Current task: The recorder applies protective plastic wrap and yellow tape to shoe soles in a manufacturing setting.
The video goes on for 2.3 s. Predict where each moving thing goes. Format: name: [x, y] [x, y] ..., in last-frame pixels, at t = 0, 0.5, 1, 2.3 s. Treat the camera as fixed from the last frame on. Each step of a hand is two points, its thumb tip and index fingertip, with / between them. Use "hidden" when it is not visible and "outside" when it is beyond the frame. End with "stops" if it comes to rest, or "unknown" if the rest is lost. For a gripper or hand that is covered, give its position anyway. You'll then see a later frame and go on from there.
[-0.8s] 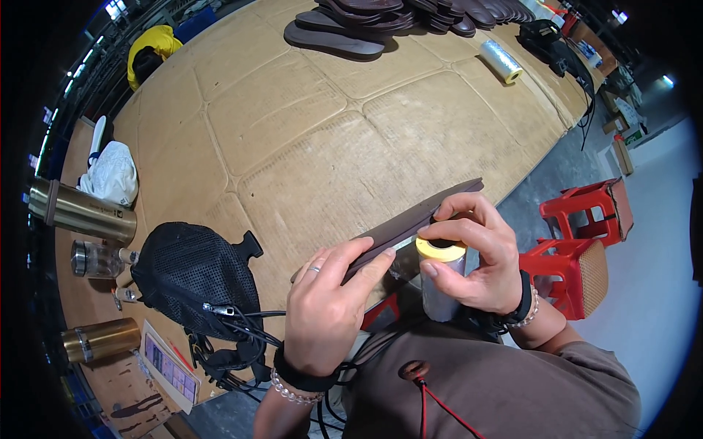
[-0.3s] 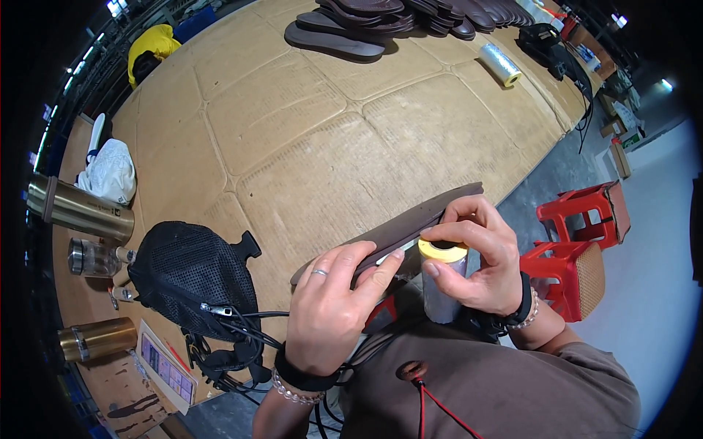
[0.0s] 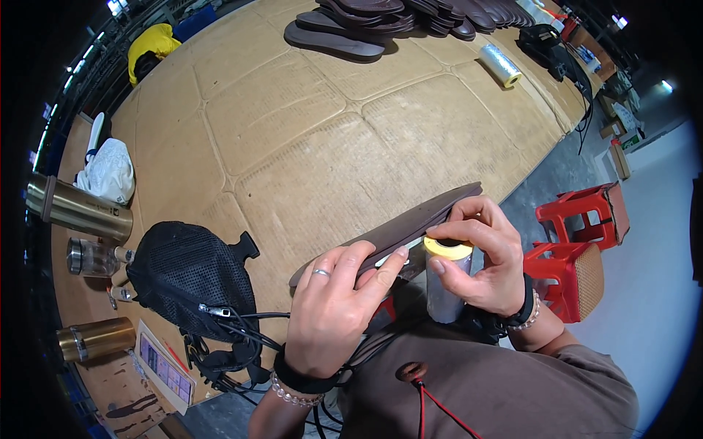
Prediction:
plastic wrap roll with yellow core: [447, 275] [455, 269] [461, 263] [468, 252]
right hand: [432, 262]/[436, 232] [439, 257]/[444, 225] [449, 257]/[443, 227] [443, 240]/[455, 228]

